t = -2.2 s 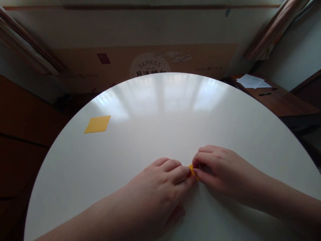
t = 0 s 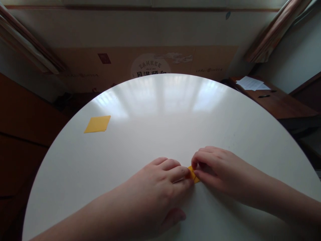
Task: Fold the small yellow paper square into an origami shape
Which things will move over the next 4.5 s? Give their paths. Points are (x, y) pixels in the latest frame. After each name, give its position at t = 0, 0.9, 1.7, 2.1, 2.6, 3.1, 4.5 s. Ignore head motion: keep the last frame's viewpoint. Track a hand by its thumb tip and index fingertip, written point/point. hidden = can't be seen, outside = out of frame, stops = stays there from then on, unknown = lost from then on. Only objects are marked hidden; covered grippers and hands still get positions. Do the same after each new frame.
folded yellow origami paper: (194, 174) (194, 174) (193, 175) (192, 178) (191, 179) (182, 161) (179, 159)
left hand: (186, 216)/(199, 191) (185, 220)/(198, 189) (185, 212)/(193, 194) (171, 155)/(177, 157) (161, 139)/(167, 139) (157, 139)/(164, 139) (160, 128)/(157, 123)
right hand: (199, 170)/(196, 173) (199, 166)/(183, 147) (199, 159)/(183, 145) (198, 166)/(190, 161) (197, 183)/(188, 180) (188, 166)/(179, 162) (192, 133)/(187, 124)

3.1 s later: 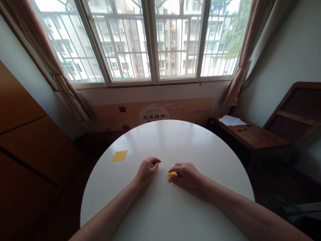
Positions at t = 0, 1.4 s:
left hand: (158, 162)/(161, 163) (160, 156)/(158, 154)
right hand: (174, 178)/(169, 175) (178, 159)/(175, 153)

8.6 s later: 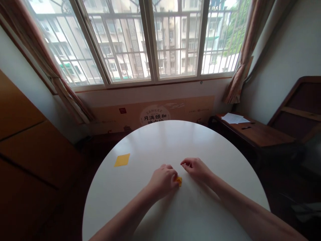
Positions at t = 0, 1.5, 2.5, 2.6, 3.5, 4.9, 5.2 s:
folded yellow origami paper: (179, 181) (171, 164) (171, 166) (172, 166) (176, 169) (175, 174) (176, 169)
left hand: (177, 184)/(178, 181) (173, 165)/(173, 170) (172, 166)/(169, 170) (172, 166)/(170, 170) (175, 168)/(175, 173) (176, 170)/(174, 176) (172, 165)/(174, 173)
right hand: (183, 165)/(180, 166) (171, 164)/(171, 167) (171, 166)/(171, 170) (172, 167)/(172, 170) (174, 170)/(178, 175) (174, 170)/(175, 174) (176, 164)/(177, 169)

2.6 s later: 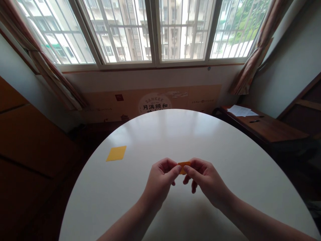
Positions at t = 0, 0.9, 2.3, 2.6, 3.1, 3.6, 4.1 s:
folded yellow origami paper: (184, 167) (190, 173) (188, 179) (190, 172) (186, 175) (185, 181) (181, 180)
left hand: (183, 166)/(180, 171) (190, 170)/(187, 177) (189, 173)/(185, 180) (184, 166)/(185, 175) (182, 174)/(182, 180) (182, 177)/(182, 180) (178, 184)/(180, 185)
right hand: (183, 167)/(181, 172) (186, 172)/(192, 179) (185, 171)/(186, 177) (189, 164)/(190, 171) (185, 168)/(187, 175) (185, 179)/(188, 182) (186, 184)/(185, 186)

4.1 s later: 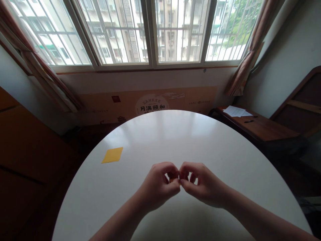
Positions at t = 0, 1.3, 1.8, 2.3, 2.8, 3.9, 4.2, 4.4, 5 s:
folded yellow origami paper: (178, 179) (181, 181) (182, 180) (181, 182) (180, 180) (181, 171) (178, 171) stops
left hand: (175, 184)/(177, 185) (178, 179)/(175, 181) (180, 176)/(175, 179) (179, 177)/(175, 178) (182, 175)/(176, 179) (178, 168)/(177, 171) (176, 165)/(175, 171) (175, 164)/(174, 170) (173, 166)/(178, 165)
right hand: (183, 184)/(181, 185) (185, 181)/(186, 183) (183, 179)/(185, 180) (183, 179)/(184, 180) (179, 177)/(182, 179) (180, 165)/(182, 169) (179, 171)/(180, 170) (179, 171)/(177, 170) (179, 167)/(176, 166)

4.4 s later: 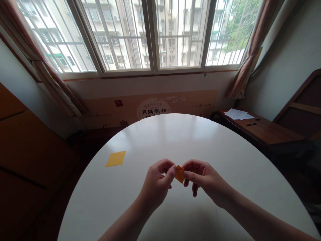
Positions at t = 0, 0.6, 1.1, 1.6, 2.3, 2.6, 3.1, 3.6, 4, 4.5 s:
folded yellow origami paper: (180, 173) (181, 172) (181, 170) (181, 171) (181, 170) (181, 170) (181, 169) (181, 168) (183, 168) (186, 166)
left hand: (178, 167)/(177, 174) (176, 170)/(181, 168) (178, 170)/(179, 172) (179, 171)/(185, 173) (181, 174)/(185, 174) (178, 173)/(183, 173) (179, 174)/(183, 173) (178, 172)/(184, 170) (183, 178)/(186, 169) (182, 172)/(183, 169)
right hand: (182, 174)/(180, 173) (182, 170)/(179, 170) (183, 169)/(180, 168) (182, 168)/(180, 169) (182, 168)/(179, 168) (182, 170)/(179, 168) (181, 171)/(179, 167) (183, 170)/(180, 164) (186, 170)/(183, 163) (190, 167)/(187, 159)

